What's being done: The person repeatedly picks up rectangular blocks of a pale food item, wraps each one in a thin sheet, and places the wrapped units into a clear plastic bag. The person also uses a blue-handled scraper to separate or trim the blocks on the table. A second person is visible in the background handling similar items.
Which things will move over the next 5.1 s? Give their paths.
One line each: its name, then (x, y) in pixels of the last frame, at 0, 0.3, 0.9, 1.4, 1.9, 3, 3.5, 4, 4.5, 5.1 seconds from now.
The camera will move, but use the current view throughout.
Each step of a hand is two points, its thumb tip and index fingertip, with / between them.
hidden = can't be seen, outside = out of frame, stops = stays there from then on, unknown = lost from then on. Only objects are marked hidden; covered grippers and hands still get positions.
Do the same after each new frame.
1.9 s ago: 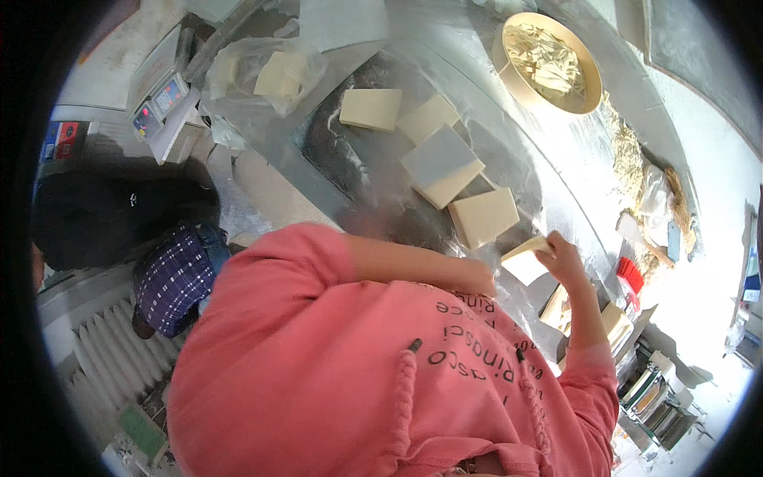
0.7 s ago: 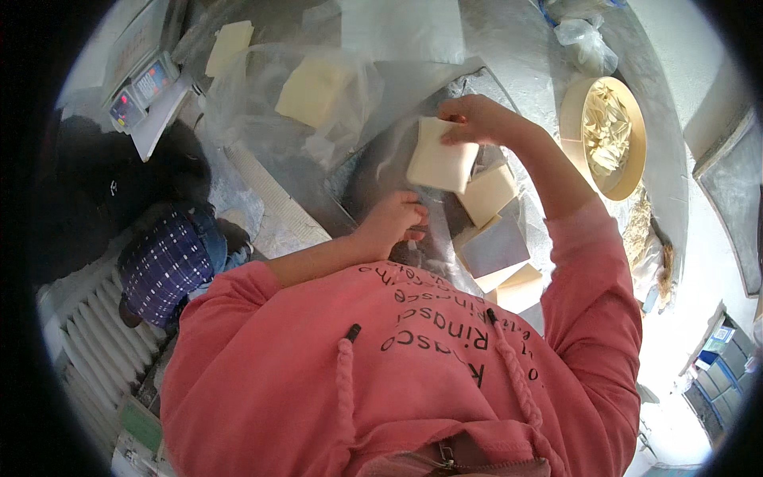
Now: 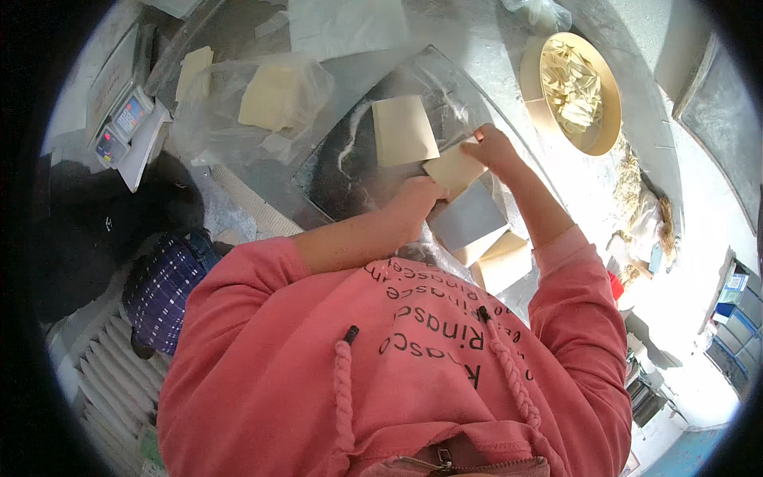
stack of pale dough wrappers: (403, 129) (403, 129) (403, 129) (416, 132) (470, 83) (592, 231) (574, 224) (570, 221) (599, 247) (384, 174)
thin stack of pale dough wrappers: (455, 169) (462, 163) (453, 122) hidden hidden hidden hidden hidden hidden hidden
stack of pale dough wrappers: (405, 135) (405, 135) (405, 135) (418, 137) (472, 88) hidden hidden hidden hidden hidden
left hand: (443, 194)/(448, 194) (432, 180)/(435, 170) (361, 112)/(364, 110) (416, 150)/(420, 155) (457, 81)/(454, 90) (592, 160)/(587, 181) (577, 173)/(601, 205) (593, 229)/(577, 202) (564, 169)/(566, 193) (329, 137)/(379, 148)
right hand: (463, 146)/(475, 141) (471, 147)/(482, 142) (468, 110)/(471, 92) (422, 112)/(431, 101) (475, 52)/(477, 56) (624, 228)/(625, 214) (627, 267)/(612, 230) (599, 213)/(580, 200) (611, 243)/(617, 227) (337, 139)/(360, 119)

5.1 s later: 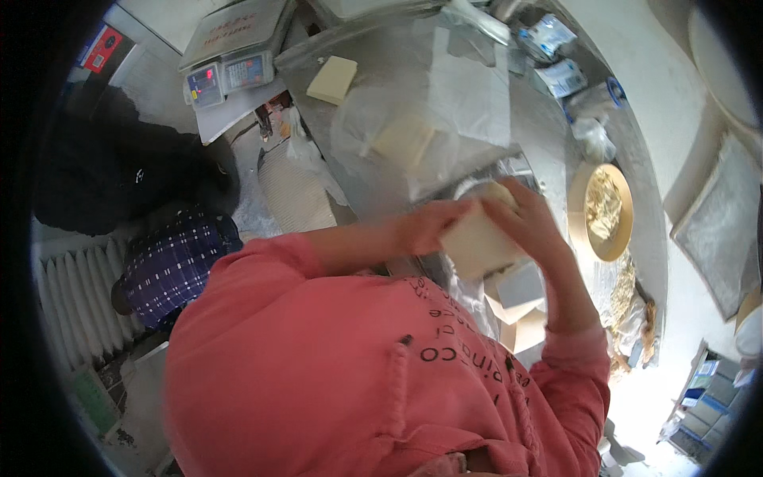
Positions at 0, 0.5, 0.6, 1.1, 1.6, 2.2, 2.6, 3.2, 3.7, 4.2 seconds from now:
stack of pale dough wrappers: (482, 236) (395, 142) (397, 143) (383, 122) (228, 35) (234, 34) (234, 34) hidden hidden hidden
clear plastic bag of dough wrappers: (396, 141) (396, 141) (387, 131) (390, 121) (222, 26) (231, 27) (231, 27) hidden hidden hidden
clear plastic bag: (470, 93) (470, 93) (470, 93) (470, 93) (470, 93) (466, 97) (417, 128) (398, 176) (398, 174) (399, 166)
left hand: (472, 197)/(497, 217) (372, 134)/(363, 110) (352, 117)/(341, 94) (358, 64)/(359, 72) (156, 13)/(162, 13) (377, 80)/(383, 85) (385, 120)/(397, 127) (366, 177)/(372, 176) (389, 160)/(389, 170) (382, 140)/(379, 156)
right hand: (488, 202)/(493, 193) (374, 112)/(384, 111) (373, 115)/(383, 113) (465, 164)/(471, 158) outside (439, 93)/(445, 87) (412, 186)/(415, 182) (396, 190)/(401, 199) (386, 178)/(392, 185) (413, 160)/(416, 165)

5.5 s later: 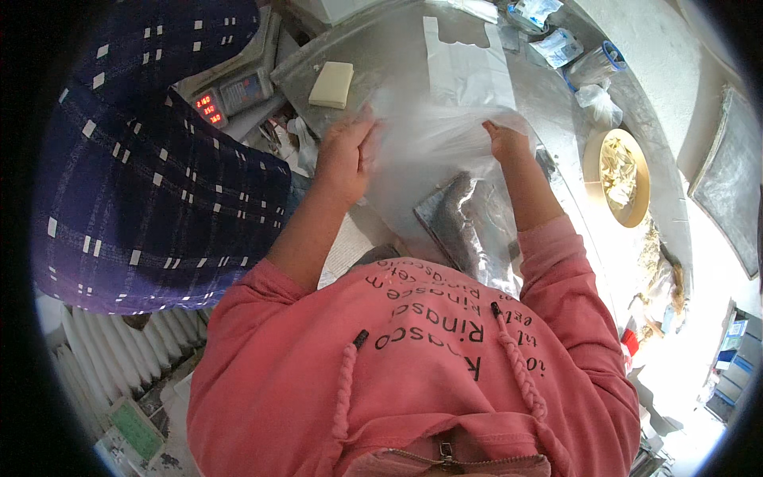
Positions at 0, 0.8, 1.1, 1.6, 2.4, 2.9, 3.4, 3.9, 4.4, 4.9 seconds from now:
clear plastic bag: (432, 143) (443, 135) (409, 153) stops
thick stack of pale dough wrappers: hidden (561, 308) (561, 308) (561, 306) (588, 332) (626, 295) (622, 283) (625, 303) (620, 290) (633, 290)
left hand: (371, 122)/(377, 112) (422, 109)/(425, 119) (510, 256)/(508, 244) (558, 302)/(542, 298) (591, 330)/(587, 301) (600, 244)/(600, 260) (609, 247)/(611, 266) (632, 247)/(630, 278) (624, 260)/(616, 264) (612, 250)/(620, 263)
right hand: (471, 111)/(468, 112) (600, 204)/(601, 189) (570, 284)/(583, 269) (560, 299)/(553, 297) (597, 326)/(584, 306) (628, 277)/(618, 271) (635, 274)/(632, 264) (642, 279)/(641, 266) (632, 273)/(616, 264) (631, 275)/(635, 259)

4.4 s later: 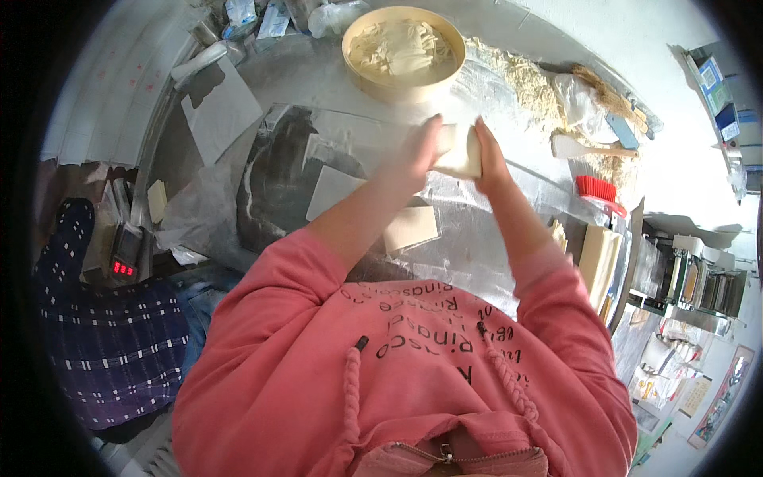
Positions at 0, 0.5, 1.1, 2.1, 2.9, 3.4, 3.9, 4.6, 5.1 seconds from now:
clear plastic bag: (200, 215) (200, 215) (200, 215) (214, 200) (176, 203) (204, 191) (199, 204) (197, 191) (197, 191)
thick stack of pale dough wrappers: (458, 150) (476, 136) (467, 196) (209, 233) (227, 182) (225, 182) (217, 184) (215, 172) (215, 172)
stack of pale dough wrappers: (410, 228) (410, 228) (410, 228) hidden hidden hidden hidden (424, 209) (449, 214)
left hand: (436, 116)/(447, 126) (427, 118)/(460, 121) (426, 98)/(464, 136) (191, 209)/(185, 197) (193, 208)/(181, 190) (181, 181)/(204, 170) (189, 191)/(196, 187) (414, 231)/(409, 225) (306, 223)/(316, 224)
right hand: (476, 118)/(456, 126) (456, 123)/(456, 103) (441, 157)/(461, 142) (215, 228)/(220, 216) (219, 180)/(230, 171) (222, 178)/(229, 177) (213, 196)/(224, 190) (432, 197)/(436, 200) (448, 201)/(453, 203)

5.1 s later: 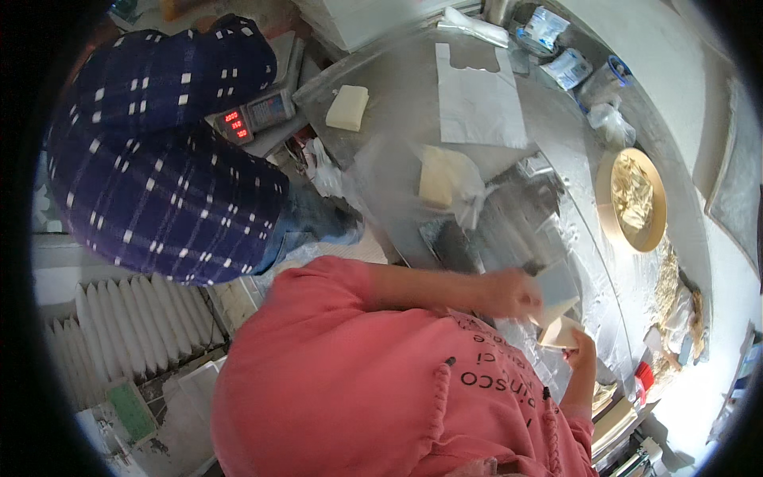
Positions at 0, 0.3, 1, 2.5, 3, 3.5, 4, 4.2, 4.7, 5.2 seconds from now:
stack of pale dough wrappers: (560, 334) (611, 315) (347, 110) (625, 238) (627, 304) (628, 288) (643, 300) (640, 316) (622, 289) (626, 288)
small stack of pale dough wrappers: (347, 107) (355, 105) (346, 124) hidden hidden hidden hidden hidden hidden hidden
left hand: (530, 314)/(528, 315) (366, 96)/(331, 79) (315, 133)/(334, 134) (627, 223)/(622, 209) (635, 290)/(626, 284) (626, 247)/(637, 271) (642, 237)/(635, 268) (662, 242)/(653, 278) (626, 241)/(626, 265) (609, 242)/(617, 263)
right hand: (573, 330)/(572, 330) (614, 312)/(621, 313) (348, 96)/(349, 95) (659, 248)/(634, 212) (646, 287)/(628, 284) (632, 274)/(637, 263) (647, 281)/(651, 269) (651, 283)/(649, 272) (635, 306)/(624, 283) (638, 272)/(632, 275)

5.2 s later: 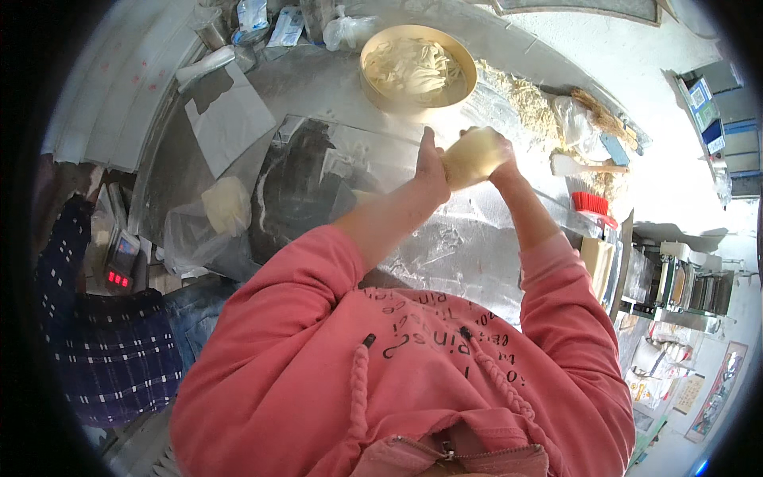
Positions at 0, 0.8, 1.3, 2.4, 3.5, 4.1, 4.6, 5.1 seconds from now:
clear plastic bag: (210, 222) (210, 222) hidden (240, 219) (149, 190) (150, 182) stops
thick stack of pale dough wrappers: (227, 205) (227, 205) (227, 205) (227, 205) (158, 195) (155, 183) stops
stack of pale dough wrappers: (473, 157) (429, 189) (180, 231) (235, 215) (145, 189) (142, 181) stops
clear plastic bag: (230, 122) (230, 122) (230, 122) (230, 122) (230, 122) (250, 125) (246, 126) (223, 129)
left hand: (425, 133)/(456, 142) (377, 148)/(431, 159) (157, 254)/(159, 224) (213, 235)/(219, 227) (102, 168)/(108, 168) (228, 199)/(229, 194) (231, 165)/(231, 166) (220, 134)/(210, 111)
right hand: (473, 133)/(474, 140) (392, 159)/(408, 148) (137, 199)/(143, 175) (215, 225)/(211, 220) (139, 193)/(142, 187) (263, 141)/(265, 131) (266, 141)/(267, 138) (232, 130)/(240, 126)

